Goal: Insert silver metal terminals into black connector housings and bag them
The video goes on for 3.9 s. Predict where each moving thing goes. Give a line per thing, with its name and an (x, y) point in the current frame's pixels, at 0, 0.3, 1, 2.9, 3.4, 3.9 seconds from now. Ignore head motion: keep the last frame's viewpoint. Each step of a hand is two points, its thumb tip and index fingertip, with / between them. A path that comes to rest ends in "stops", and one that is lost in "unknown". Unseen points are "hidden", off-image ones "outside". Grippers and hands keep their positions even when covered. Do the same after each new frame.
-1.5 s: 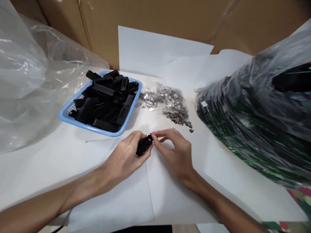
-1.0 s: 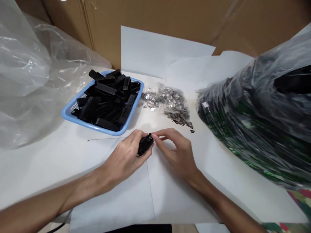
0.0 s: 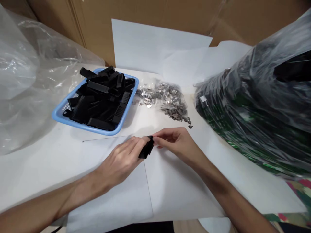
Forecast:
black connector housing: (147, 148) (150, 148) (148, 147) (139, 141) hidden hidden
left hand: (144, 149)/(153, 143) (143, 148)/(156, 143) (145, 150)/(155, 144) (147, 136)/(147, 145) (115, 101)/(116, 89) (120, 86)/(119, 93)
right hand: (151, 139)/(150, 139) (155, 141)/(156, 144) (152, 140)/(150, 140) (160, 145)/(146, 138) unknown

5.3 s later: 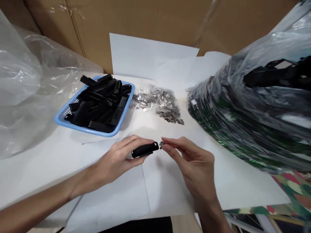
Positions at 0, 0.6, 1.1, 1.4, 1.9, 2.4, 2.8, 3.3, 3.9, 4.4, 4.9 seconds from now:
black connector housing: (145, 150) (143, 150) (143, 145) (149, 150) (145, 155) (145, 148) (146, 153) (145, 151) (140, 146) (136, 158) (137, 151)
silver metal terminal: (161, 144) (156, 141) (157, 142) (158, 140) (151, 140) hidden hidden hidden hidden hidden hidden
left hand: (145, 155)/(155, 142) (144, 155)/(153, 142) (151, 153)/(148, 137) (149, 143)/(157, 154) (146, 148)/(147, 167) (148, 159)/(153, 143) (148, 160)/(163, 146) (144, 159)/(161, 154) (145, 146)/(151, 142) (142, 155)/(147, 150) (139, 147)/(146, 147)
right hand: (163, 145)/(163, 140) (162, 146)/(158, 141) (162, 146)/(160, 142) (163, 143)/(164, 136) (157, 149)/(152, 141) (157, 152)/(155, 140) (156, 156)/(154, 144) (156, 157)/(153, 147) (154, 152)/(153, 135) (150, 141)/(142, 133) (130, 119)/(129, 114)

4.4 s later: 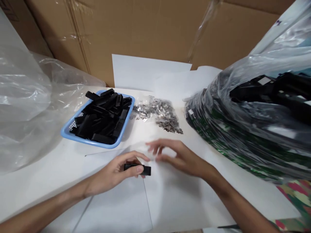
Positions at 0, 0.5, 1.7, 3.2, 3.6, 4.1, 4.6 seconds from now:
black connector housing: (138, 170) (139, 162) (134, 157) (139, 161) (140, 161) (140, 161) (134, 157)
left hand: (143, 166)/(149, 161) (141, 158)/(147, 158) (138, 159)/(140, 149) (140, 164)/(144, 154) (142, 165)/(147, 153) (143, 167)/(152, 156) (139, 154)/(145, 153)
right hand: (151, 152)/(143, 144) (132, 130)/(131, 124) (147, 143)/(145, 141) (146, 151)/(145, 149) (146, 153)/(143, 154) (149, 159)/(145, 154) (148, 158)/(142, 147)

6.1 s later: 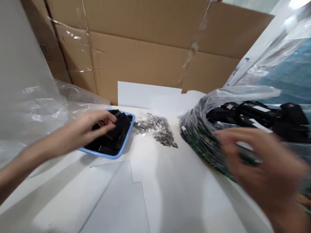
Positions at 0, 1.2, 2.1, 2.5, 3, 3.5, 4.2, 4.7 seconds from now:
black connector housing: (104, 123) (141, 165) (145, 170) (146, 171) (145, 172) (142, 171) (144, 175) (144, 171)
silver metal terminal: hidden hidden hidden hidden (180, 147) (157, 161) (153, 168) (151, 166)
left hand: (114, 126)/(114, 127) (144, 165)/(145, 170) (147, 161)/(148, 181) (145, 161)/(151, 185) (147, 162)/(153, 181) (148, 176)/(150, 166) (147, 179)/(151, 169) (146, 176)/(151, 164)
right hand: (219, 141)/(216, 136) (150, 185)/(145, 187) (152, 170)/(142, 166) (172, 149)/(171, 142) (180, 146)/(181, 148) (159, 162)/(157, 160) (155, 169)/(152, 162) (156, 173)/(149, 166)

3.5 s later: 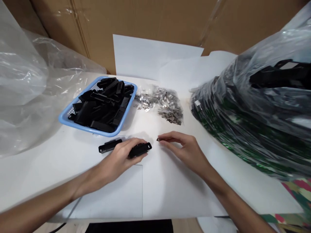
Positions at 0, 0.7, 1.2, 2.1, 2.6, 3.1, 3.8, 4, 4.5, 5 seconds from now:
black connector housing: (140, 150) (142, 153) (142, 150) (143, 151) (131, 150) (131, 160) (133, 153) stops
silver metal terminal: (158, 139) (153, 147) (151, 145) hidden hidden hidden hidden hidden hidden hidden
left hand: (147, 155)/(149, 144) (145, 157)/(150, 147) (145, 155)/(150, 143) (146, 154)/(153, 149) (138, 148)/(143, 151) (142, 167)/(135, 146) (141, 158)/(141, 151) stops
right hand: (160, 140)/(158, 138) (156, 148)/(151, 141) (156, 152)/(149, 145) (152, 154)/(151, 136) (147, 155)/(140, 149) (142, 112)/(143, 114) (145, 113)/(145, 117) (148, 112)/(146, 112) (146, 117)/(145, 110) (143, 125)/(140, 125)

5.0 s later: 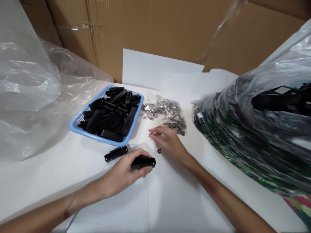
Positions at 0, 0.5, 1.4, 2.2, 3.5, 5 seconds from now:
black connector housing: (143, 162) (144, 162) (144, 159) (143, 156) (145, 156) (146, 159)
left hand: (153, 167)/(152, 161) (154, 164)/(152, 158) (150, 164)/(152, 155) (148, 157)/(149, 147) (149, 157)/(148, 150) (148, 158)/(151, 155)
right hand: (152, 135)/(148, 134) (152, 132)/(149, 131) (149, 138)/(152, 133) (152, 144)/(152, 147) (149, 149)/(149, 150) (152, 154)/(152, 156)

